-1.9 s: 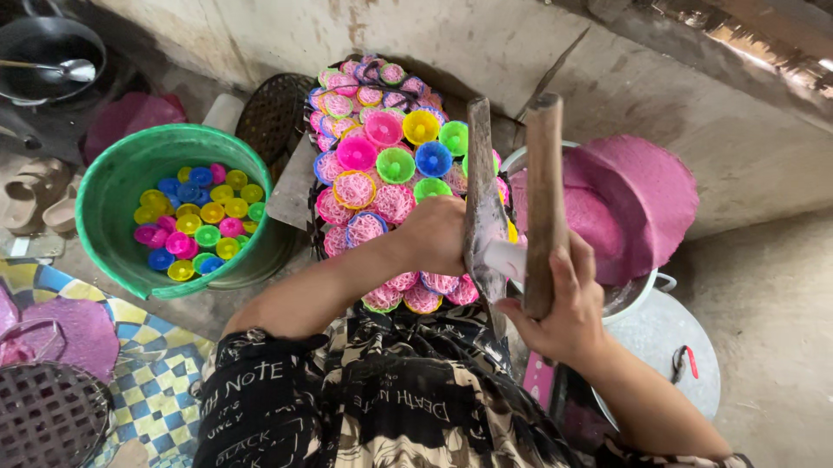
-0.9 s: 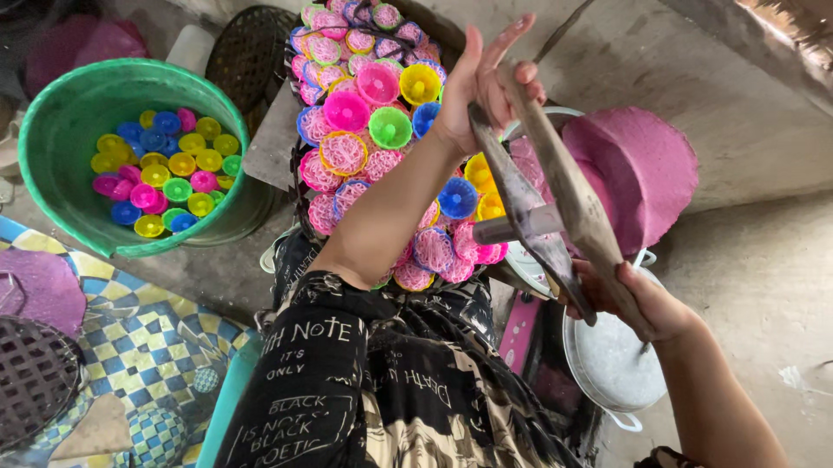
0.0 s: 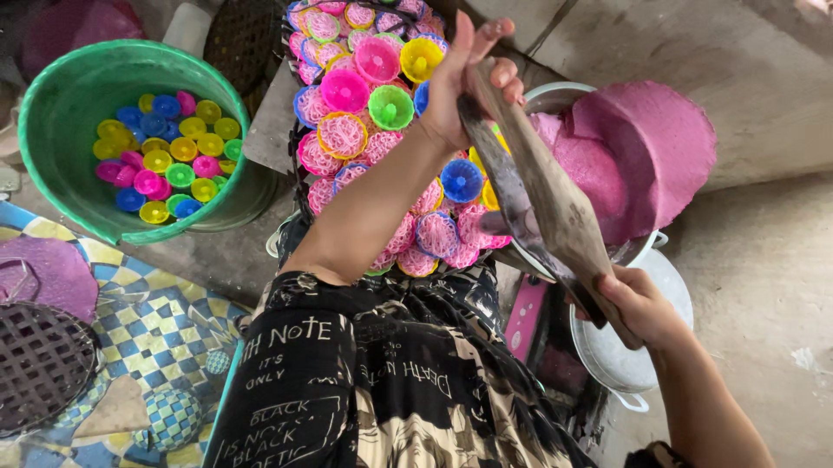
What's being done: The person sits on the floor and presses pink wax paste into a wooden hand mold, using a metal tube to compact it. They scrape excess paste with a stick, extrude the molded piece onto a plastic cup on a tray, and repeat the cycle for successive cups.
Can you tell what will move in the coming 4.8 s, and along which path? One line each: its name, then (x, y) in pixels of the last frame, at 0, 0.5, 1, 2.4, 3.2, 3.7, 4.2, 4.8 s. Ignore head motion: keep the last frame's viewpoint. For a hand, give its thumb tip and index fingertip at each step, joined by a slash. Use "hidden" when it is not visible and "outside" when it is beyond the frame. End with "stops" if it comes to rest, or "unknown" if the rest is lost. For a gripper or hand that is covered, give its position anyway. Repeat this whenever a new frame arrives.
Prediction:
wooden press handle with metal tube: (521, 218) (550, 191) (515, 175) (484, 170) (363, 181) (336, 216) (335, 217) (505, 158)
wooden press handle with white plunger: (562, 214) (606, 183) (551, 163) (512, 167) (375, 168) (322, 194) (321, 195) (541, 163)
left hand: (453, 25)/(508, 28) outside outside outside (396, 188)/(387, 150) (351, 194)/(331, 153) (353, 198)/(337, 161) (485, 176)/(478, 153)
right hand: (605, 280)/(575, 294) (651, 267)/(589, 272) (594, 202)/(563, 233) (550, 224)/(535, 230) (480, 163)/(468, 148) (467, 167)/(451, 153) (465, 165)/(450, 154) (515, 113)/(545, 55)

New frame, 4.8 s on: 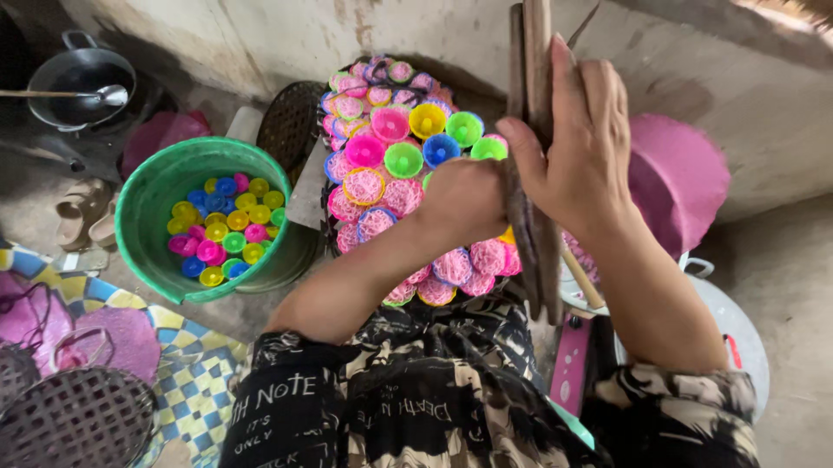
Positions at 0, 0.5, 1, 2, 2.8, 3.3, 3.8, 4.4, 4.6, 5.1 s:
wooden press handle with metal tube: (518, 195) (599, 168) (481, 259) (265, 142) (288, 168) (330, 189) (535, 257) (542, 239) (538, 228) (548, 247)
wooden press handle with white plunger: (543, 189) (638, 147) (677, 295) (442, 185) (451, 215) (455, 242) (555, 289) (504, 288) (510, 284) (506, 296)
flat wooden scraping stick: (579, 276) (579, 276) (559, 267) (546, 262) (557, 264) (563, 289) (683, 272) (670, 287) (725, 273) (722, 269)
left hand: (502, 214)/(492, 194) (562, 190)/(571, 162) (454, 254)/(460, 235) (340, 161)/(322, 136) (364, 199)/(350, 167) (394, 219)/(384, 188) (530, 273)/(540, 241) (534, 250)/(527, 231) (526, 239)/(525, 221) (542, 255)/(536, 235)
right hand: (512, 148)/(531, 97) (624, 103)/(671, 75) (661, 218)/(698, 202) (556, 275)/(552, 274) (565, 275)/(556, 266) (561, 293)/(574, 299) (736, 305)/(716, 308) (623, 269)/(608, 236) (718, 273)/(720, 255) (672, 262)/(674, 250)

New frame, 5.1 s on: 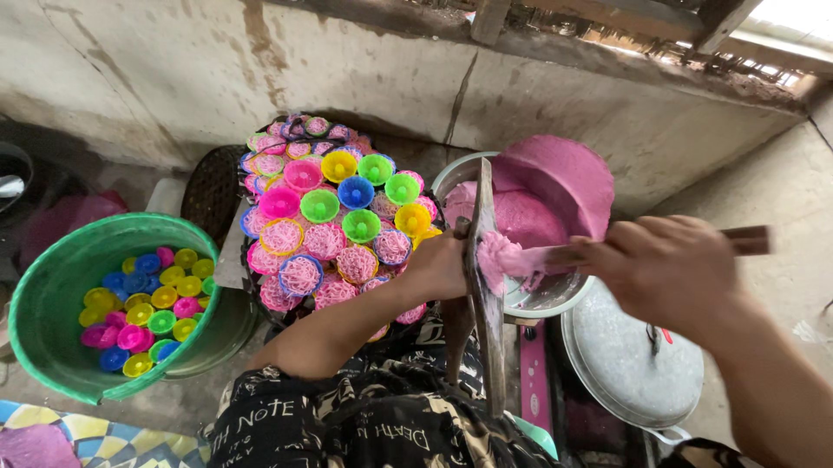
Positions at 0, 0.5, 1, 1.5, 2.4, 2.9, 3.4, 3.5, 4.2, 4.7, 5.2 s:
wooden press handle with metal tube: (485, 264) (461, 248) (472, 255) (470, 259) (471, 244) (464, 244) (440, 230) (435, 228) (354, 201) (358, 277) (369, 262)
wooden press handle with white plunger: (457, 319) (478, 297) (463, 311) (486, 306) (490, 289) (481, 297) (459, 306) (457, 300) (469, 265) (458, 233) (461, 219)
flat wooden scraping stick: (625, 251) (626, 220) (622, 237) (571, 264) (557, 245) (550, 247) (538, 234) (529, 244) hidden hidden hidden
left hand: (481, 273)/(473, 254) (457, 252)/(459, 237) (469, 265)/(467, 251) (464, 272)/(460, 259) (462, 250)/(461, 231) (457, 246)/(459, 232) (444, 249)/(445, 223) (441, 248)/(443, 223) (408, 232)/(406, 207) (379, 284)/(379, 251) (377, 277)/(375, 247)
right hand: (586, 254)/(585, 243) (613, 231)/(637, 215) (602, 257)/(607, 224) (524, 266)/(515, 246) (559, 265)/(570, 250) (544, 258)/(554, 243) (542, 249)/(551, 237) (535, 260)/(543, 250) (519, 243)/(484, 241) (488, 224)/(436, 236) (466, 238)/(460, 178)

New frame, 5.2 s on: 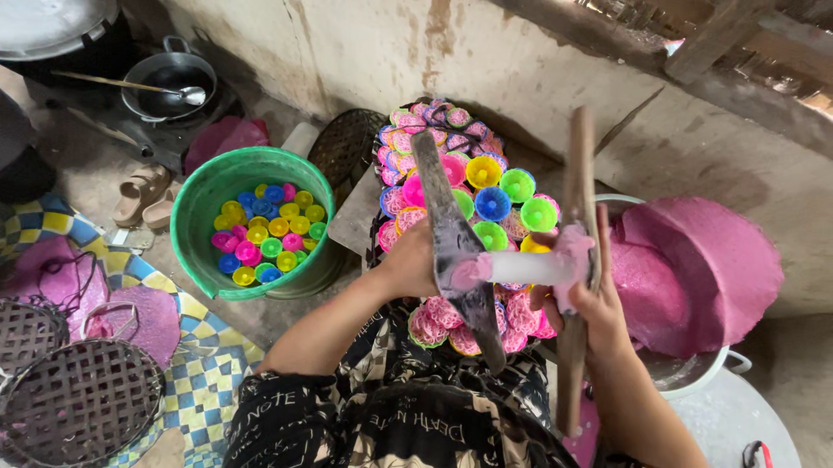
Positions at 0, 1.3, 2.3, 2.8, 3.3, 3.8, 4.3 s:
wooden press handle with metal tube: (461, 266) (534, 283) (529, 235) (518, 237) (526, 249) (587, 272) (575, 301)
wooden press handle with white plunger: (575, 264) (630, 248) (568, 217) (554, 222) (557, 235) (635, 262) (610, 300)
left hand: (463, 283)/(471, 254) (479, 163)/(547, 46) (447, 87)/(481, 101) (444, 96)/(475, 114) (452, 92)/(489, 116) (522, 78)/(590, 88) (532, 130)/(580, 147)
right hand: (575, 288)/(588, 221) (695, 335)/(576, 340) (624, 273)/(592, 292) (604, 288)/(586, 289) (609, 304)/(588, 304) (696, 335)/(635, 362) (663, 367)/(633, 395)

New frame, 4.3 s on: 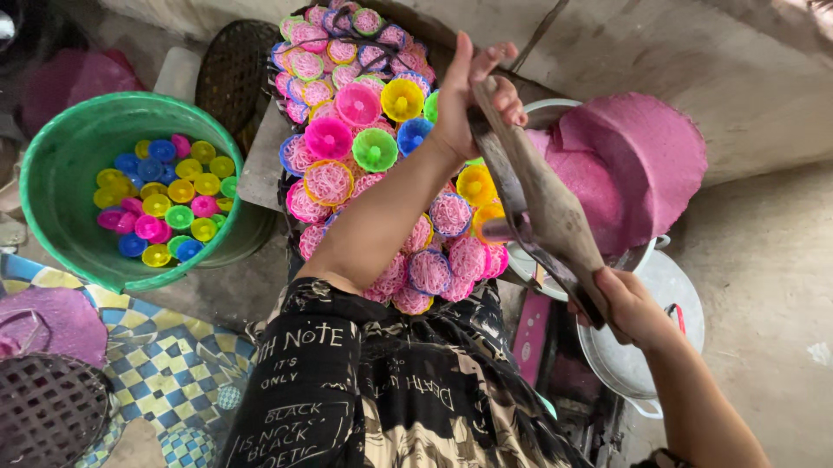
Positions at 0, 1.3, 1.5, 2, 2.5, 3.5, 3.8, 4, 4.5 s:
wooden press handle with metal tube: (521, 221) (509, 230) (530, 214) (573, 212) (516, 260) (142, 183) (79, 190) (71, 200) (17, 215)
wooden press handle with white plunger: (553, 214) (538, 226) (564, 214) (617, 213) (616, 304) (370, 184) (315, 205) (310, 206) (285, 225)
flat wooden scraping stick: (539, 273) (539, 273) (539, 273) (539, 273) (539, 273) (512, 235) (520, 213) (514, 206) (488, 216)
left hand: (457, 35)/(513, 50) (450, 36)/(516, 55) (471, 50)/(539, 54) (556, 217)/(547, 202) (449, 285)/(470, 275) (233, 190)/(213, 161) (169, 224)/(152, 193) (163, 228)/(145, 202) (126, 260)/(106, 226)
right hand: (602, 266)/(577, 294) (578, 286)/(554, 294) (598, 292)/(561, 288) (621, 179)/(656, 135) (593, 301)/(638, 261) (498, 252)/(505, 235) (529, 230)/(526, 216) (522, 221)/(521, 210) (485, 229)/(478, 205)

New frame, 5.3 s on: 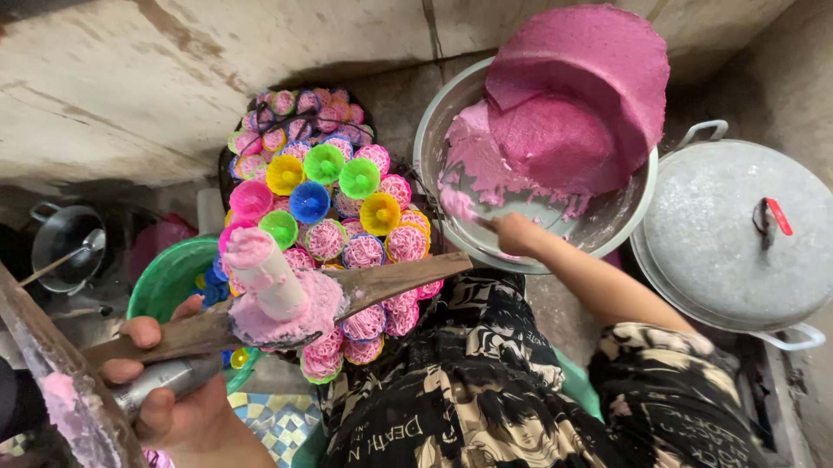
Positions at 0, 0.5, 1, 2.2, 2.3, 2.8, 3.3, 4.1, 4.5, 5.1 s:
wooden press handle with metal tube: (68, 403) (72, 400) (102, 403) (529, 197) (533, 198) (509, 164) (519, 171) (463, 157) (494, 167) (470, 156)
wooden press handle with white plunger: (289, 309) (290, 305) (300, 301) (501, 261) (503, 261) (510, 221) (511, 235) (510, 228) (508, 224) (505, 215)
flat wooden scraping stick: (487, 224) (479, 208) (504, 189) (685, 144) (688, 133) (734, 111) (713, 143) (623, 161) (646, 157) (691, 146)
left hand: (164, 387)/(130, 371) (170, 383)/(138, 369) (188, 384)/(157, 367) (521, 216)/(515, 190) (525, 213)/(520, 186) (503, 174)/(494, 154) (500, 181)/(498, 166) (476, 169)/(476, 140) (489, 183)/(481, 168) (472, 167)/(468, 154)
right hand: (504, 233)/(488, 224) (493, 223)/(467, 200) (511, 196)/(498, 187) (718, 145)/(695, 106) (703, 136)/(672, 117) (740, 125)/(761, 78) (695, 162)/(715, 113) (648, 166)/(669, 138) (644, 173)/(658, 133) (672, 161)/(700, 120)

